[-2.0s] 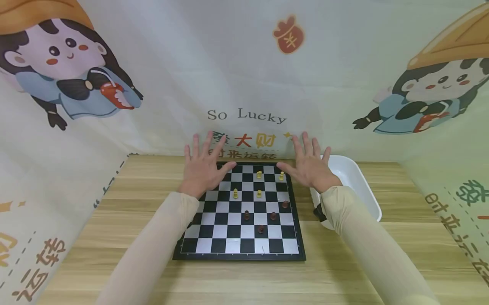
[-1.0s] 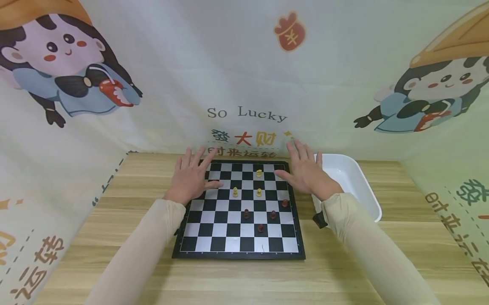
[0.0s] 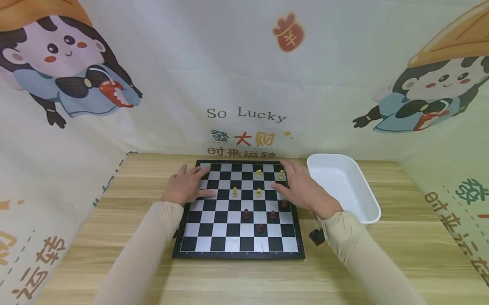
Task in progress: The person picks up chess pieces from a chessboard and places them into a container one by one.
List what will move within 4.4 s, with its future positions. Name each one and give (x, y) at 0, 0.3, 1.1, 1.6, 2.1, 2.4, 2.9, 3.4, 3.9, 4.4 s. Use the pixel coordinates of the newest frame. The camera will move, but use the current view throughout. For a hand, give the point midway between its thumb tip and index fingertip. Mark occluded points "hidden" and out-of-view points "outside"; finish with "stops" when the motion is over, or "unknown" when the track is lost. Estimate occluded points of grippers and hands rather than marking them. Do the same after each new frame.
dark brown chess piece: (284, 203) (284, 203) hidden hidden (284, 202) (284, 203) (284, 201) (283, 196) (283, 189) (285, 179)
right hand: (268, 169) (270, 174) (273, 187) (274, 194) (276, 198) (276, 198) (275, 198) (274, 195) (275, 188) (277, 180)

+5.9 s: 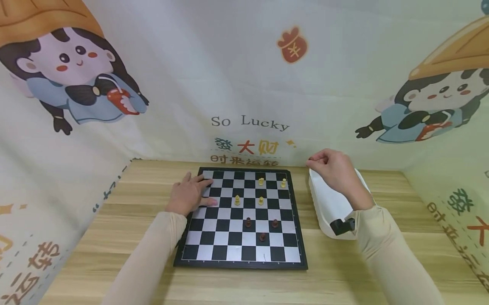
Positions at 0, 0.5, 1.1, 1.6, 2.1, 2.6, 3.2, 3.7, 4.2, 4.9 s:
dark brown chess piece: (309, 160) (322, 160) (333, 167) (334, 175) (332, 190) stops
right hand: (300, 163) (312, 160) (321, 165) (324, 168) (325, 167) (317, 167) (303, 174) (289, 182) (279, 194) (271, 208)

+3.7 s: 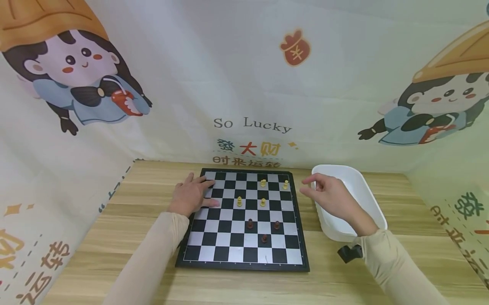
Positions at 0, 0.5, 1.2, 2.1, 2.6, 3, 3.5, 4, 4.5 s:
dark brown chess piece: (277, 225) (277, 225) (277, 225) (277, 225) (277, 225) (277, 224) (277, 222) (278, 217) (282, 208)
right hand: (291, 184) (281, 196) (273, 209) (268, 219) (267, 220) (267, 219) (268, 218) (270, 213) (273, 205)

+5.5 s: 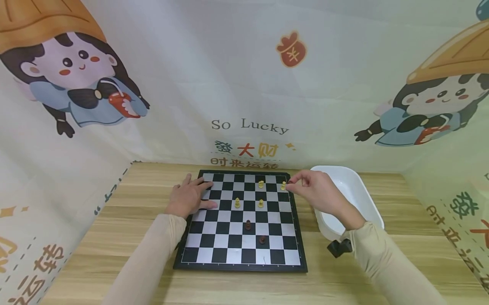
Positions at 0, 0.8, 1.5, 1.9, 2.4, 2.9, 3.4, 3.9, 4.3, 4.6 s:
dark brown chess piece: (288, 183) (309, 165) (326, 164) (331, 166) (321, 196) stops
right hand: (279, 184) (297, 167) (315, 162) (320, 163) (322, 164) (315, 169) (300, 178) (285, 187) (276, 197) (269, 204)

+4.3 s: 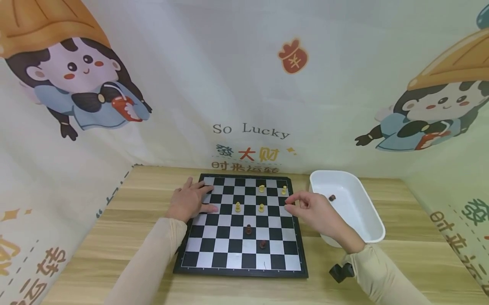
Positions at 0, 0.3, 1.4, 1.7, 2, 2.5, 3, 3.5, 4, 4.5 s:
dark brown chess piece: (263, 245) (263, 245) (263, 245) (263, 245) (263, 244) (263, 244) (262, 243) (263, 238) (268, 227) (276, 213)
right hand: (277, 201) (269, 208) (253, 234) (253, 238) (254, 239) (254, 238) (254, 238) (254, 233) (259, 222) (267, 211)

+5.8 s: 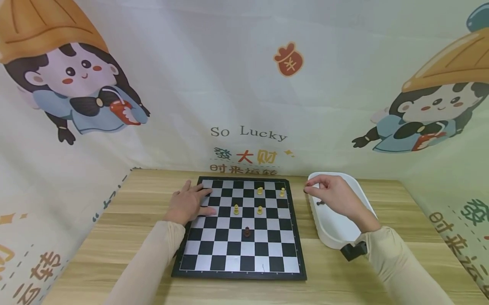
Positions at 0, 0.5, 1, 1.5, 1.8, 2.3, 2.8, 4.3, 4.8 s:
dark brown chess piece: (306, 189) (319, 187) (325, 188) (323, 207) stops
right hand: (295, 186) (308, 183) (313, 183) (314, 184) (311, 185) (290, 193) (272, 203) (241, 226) (239, 225)

